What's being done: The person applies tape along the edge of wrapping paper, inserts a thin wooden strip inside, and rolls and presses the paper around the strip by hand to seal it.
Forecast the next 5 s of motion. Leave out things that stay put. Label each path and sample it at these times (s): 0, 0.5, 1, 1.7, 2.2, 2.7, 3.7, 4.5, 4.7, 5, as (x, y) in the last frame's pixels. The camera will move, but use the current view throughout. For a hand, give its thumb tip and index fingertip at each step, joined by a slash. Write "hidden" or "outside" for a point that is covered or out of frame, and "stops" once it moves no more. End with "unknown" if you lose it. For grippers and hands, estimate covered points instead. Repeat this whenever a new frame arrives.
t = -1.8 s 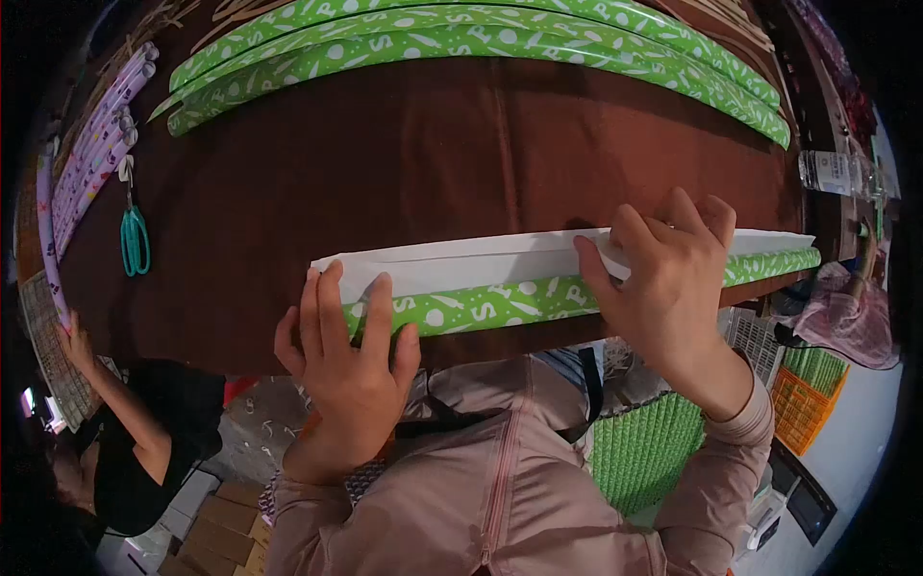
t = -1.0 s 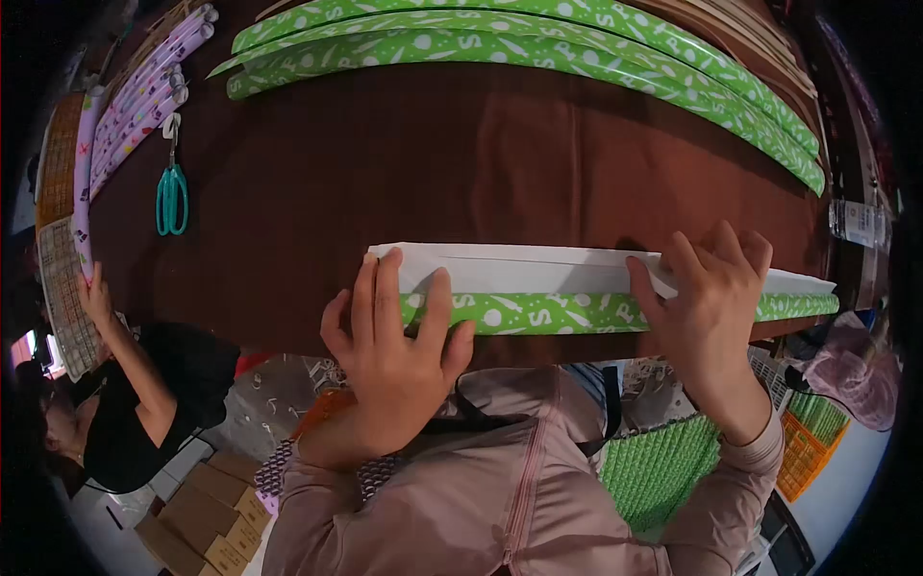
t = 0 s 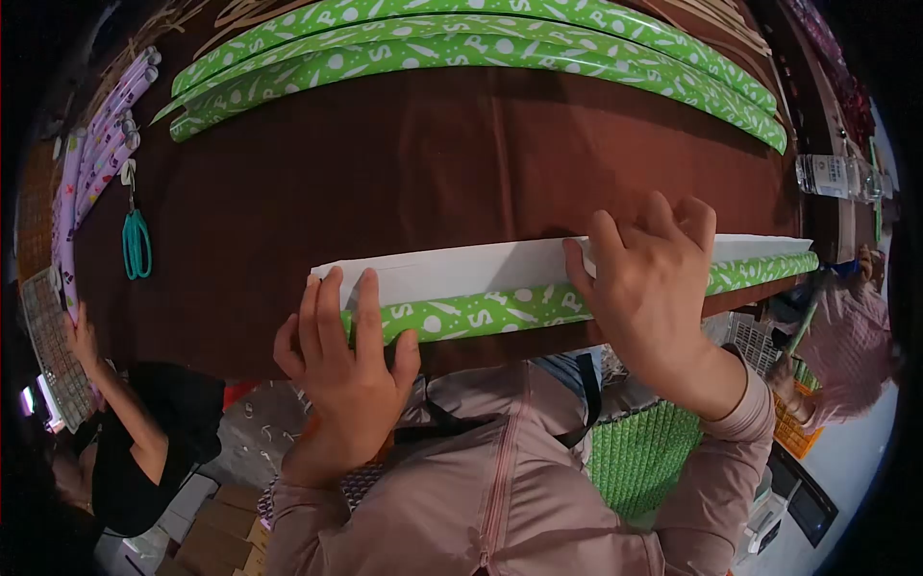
green patterned wrapping paper roll: (567, 287) (569, 287) (572, 287) (614, 277) (640, 280) (659, 280) (642, 277) (576, 291) (581, 287) (559, 293)
white tape roll: (606, 256) (603, 259) (652, 260) (721, 264) (755, 252) (747, 251) (740, 249) (686, 259) stops
left hand: (402, 328)/(366, 276) (414, 322)/(385, 279) (554, 324)/(522, 267) (569, 316)/(549, 250) (566, 313)/(549, 247) (569, 313)/(547, 247) (554, 313)/(547, 245) (523, 328)/(508, 268) (568, 319)/(548, 264) (630, 320)/(602, 272)
right hand: (586, 243)/(611, 249) (585, 243)/(604, 243) (586, 246)/(600, 248) (682, 273)/(710, 245) (727, 248)/(757, 236) (724, 243)/(751, 231) (720, 234)/(746, 222) (663, 247)/(700, 228) stops

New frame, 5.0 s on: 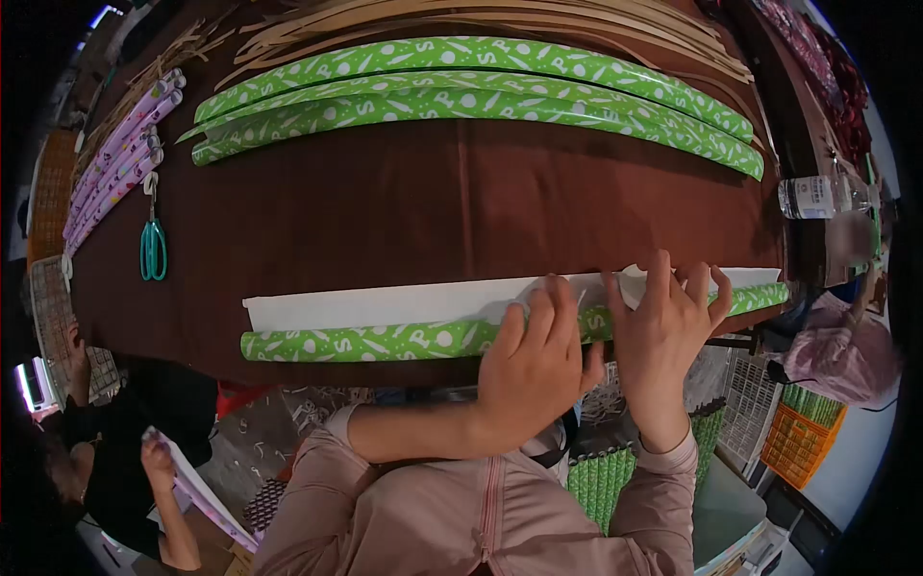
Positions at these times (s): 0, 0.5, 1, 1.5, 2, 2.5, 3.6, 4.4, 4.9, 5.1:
green patterned wrapping paper roll: (516, 320) (538, 320) (527, 328) (541, 322) (553, 326) (550, 323) (569, 322) (588, 320) (564, 318) (530, 319)
white tape roll: (637, 285) (640, 287) (592, 295) (726, 296) (718, 289) (735, 306) (711, 291) (700, 284) (687, 285) (669, 289)
left hand: (585, 346)/(557, 301) (577, 340)/(587, 293) (515, 351)/(519, 305) (508, 355)/(519, 304) (508, 358)/(516, 307) (510, 363)/(544, 320) (522, 367)/(552, 323) (522, 362)/(549, 322) (500, 365)/(532, 319) (478, 364)/(492, 305)
right hand: (620, 275)/(653, 253) (621, 277)/(650, 262) (563, 293)/(593, 274) (692, 305)/(733, 279) (693, 290)/(726, 267) (708, 306)/(748, 278) (684, 286)/(718, 262) (678, 280)/(710, 257) (669, 280)/(697, 257) (647, 279)/(683, 251)

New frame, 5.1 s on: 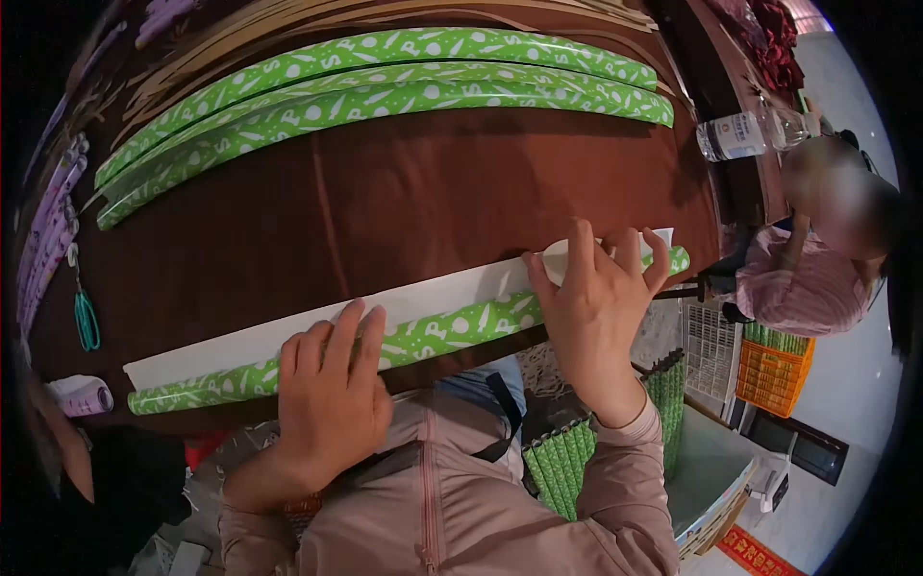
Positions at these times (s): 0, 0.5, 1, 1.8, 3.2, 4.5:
green patterned wrapping paper roll: (411, 325) (405, 331) (411, 326) (408, 325) (486, 314) (504, 304)
white tape roll: (567, 264) (567, 262) (571, 262) (572, 261) (678, 249) (685, 237)
left hand: (374, 380)/(371, 318) (499, 339)/(483, 285) (537, 333)/(515, 283) (442, 371)/(446, 304) (545, 331)/(538, 267) (554, 317)/(558, 256)
right hand: (541, 257)/(575, 220) (544, 254)/(571, 229) (542, 255)/(580, 224) (543, 256)/(576, 232) (649, 250)/(683, 223) (639, 240)/(669, 201)

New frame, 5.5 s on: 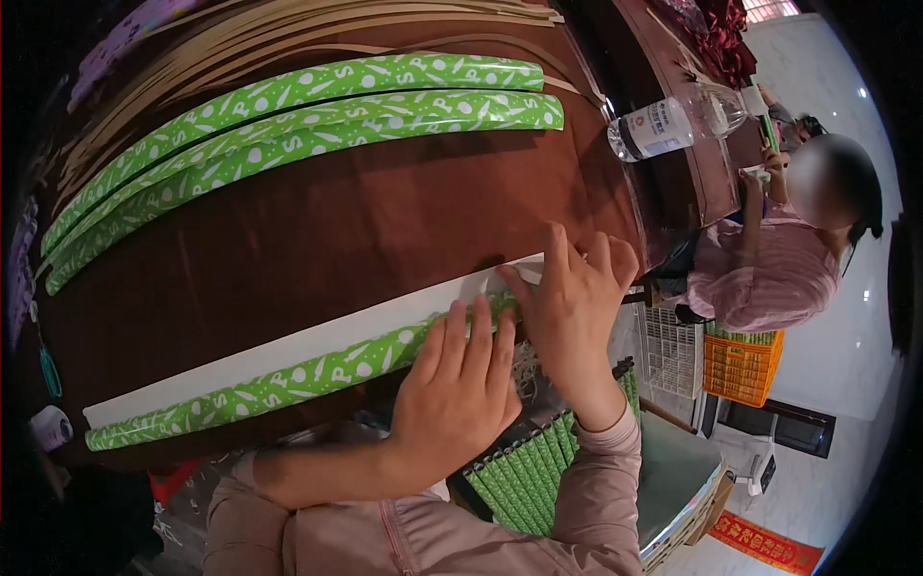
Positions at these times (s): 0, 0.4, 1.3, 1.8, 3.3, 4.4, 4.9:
green patterned wrapping paper roll: (332, 359) (325, 369) (336, 358) (368, 346) (366, 346) (405, 334) (409, 332)
white tape roll: hidden hidden (573, 260) (617, 262) (593, 253) (611, 235) (611, 240)
left hand: (502, 379)/(494, 319) (417, 314)/(426, 282) (495, 336)/(486, 299) (498, 324)/(489, 288) (555, 246)/(549, 234) (561, 256)/(552, 247) (561, 251)/(551, 248)
right hand: (512, 267)/(549, 222) (515, 269)/(555, 221) (517, 268)/(548, 231) (585, 268)/(623, 234) (577, 249)/(614, 219) (588, 265)/(592, 258) (574, 269)/(585, 268)

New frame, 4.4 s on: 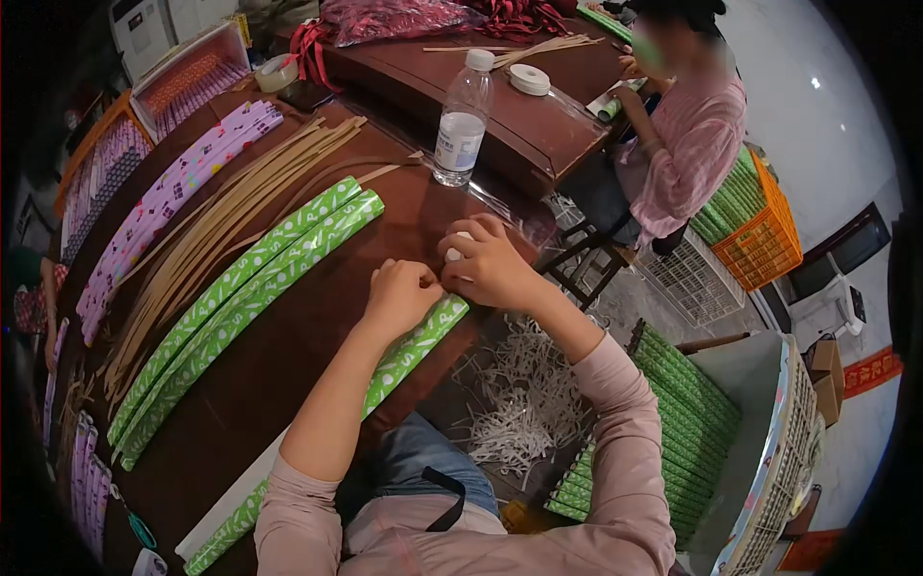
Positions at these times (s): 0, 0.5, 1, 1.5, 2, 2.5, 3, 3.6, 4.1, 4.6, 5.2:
green patterned wrapping paper roll: (353, 399) (354, 396) (313, 442) (302, 453) (312, 425) (320, 427) (323, 434) (280, 445) (235, 456) (245, 475) (259, 483)
white tape roll: (461, 249) (468, 252) (468, 253) (462, 245) (472, 253) (474, 212) (458, 209) stops
left hand: (437, 290)/(431, 288) (433, 287)/(430, 289) (438, 286)/(431, 286) (438, 284)/(433, 286) (436, 286)/(434, 286) (437, 288)/(438, 285) (412, 239)/(424, 236) (260, 486)/(247, 469) (199, 527)/(181, 512) (226, 516)/(213, 497) (232, 523)/(218, 510)
right hand: (454, 283)/(450, 276) (450, 292)/(452, 286) (457, 291)/(452, 284) (451, 274)/(440, 260) (474, 255)/(475, 202) (462, 233)/(492, 181) (370, 419)/(359, 396) (356, 406)/(361, 381) (329, 386)/(313, 360) (320, 426)/(308, 412) (309, 471)/(275, 452)

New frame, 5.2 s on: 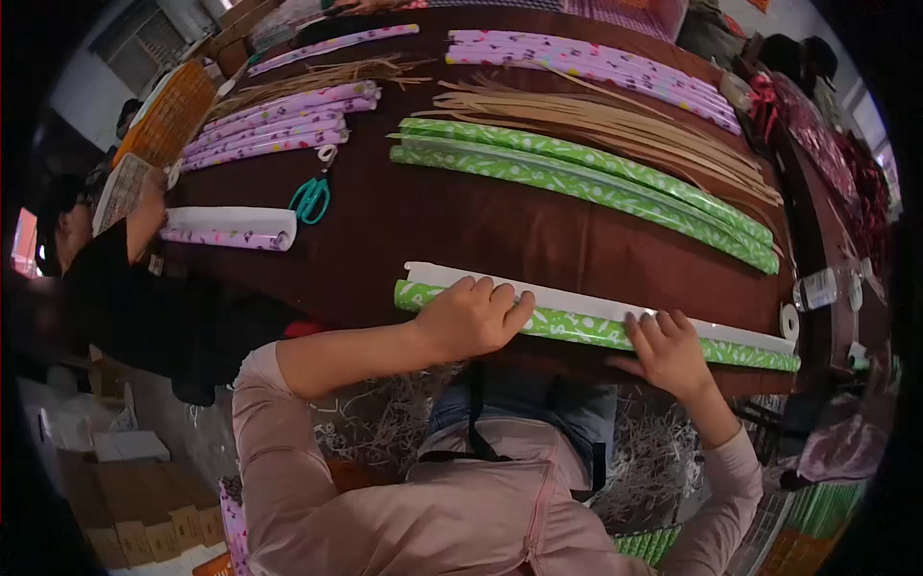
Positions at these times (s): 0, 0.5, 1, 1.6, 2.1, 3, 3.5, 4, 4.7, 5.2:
green patterned wrapping paper roll: (594, 323) (607, 309) (600, 304) (634, 318) (631, 319) (610, 318) (597, 315) stops
left hand: (505, 313)/(519, 294) (449, 303)/(462, 267) (450, 303)/(462, 274) (450, 307)/(458, 283) (455, 307)/(455, 282) (420, 267)/(394, 232) (421, 267)/(393, 232) (420, 264)/(394, 228) (407, 258)/(388, 221) (418, 258)/(403, 228)
right hand: (621, 357)/(633, 321) (625, 324)/(630, 308) (607, 337)/(623, 301) (438, 261)/(440, 251) (436, 255)/(431, 253) (431, 263)/(434, 254) (433, 265)/(439, 261) (431, 249)/(434, 246) (433, 236)/(439, 241) (434, 236)/(439, 242)

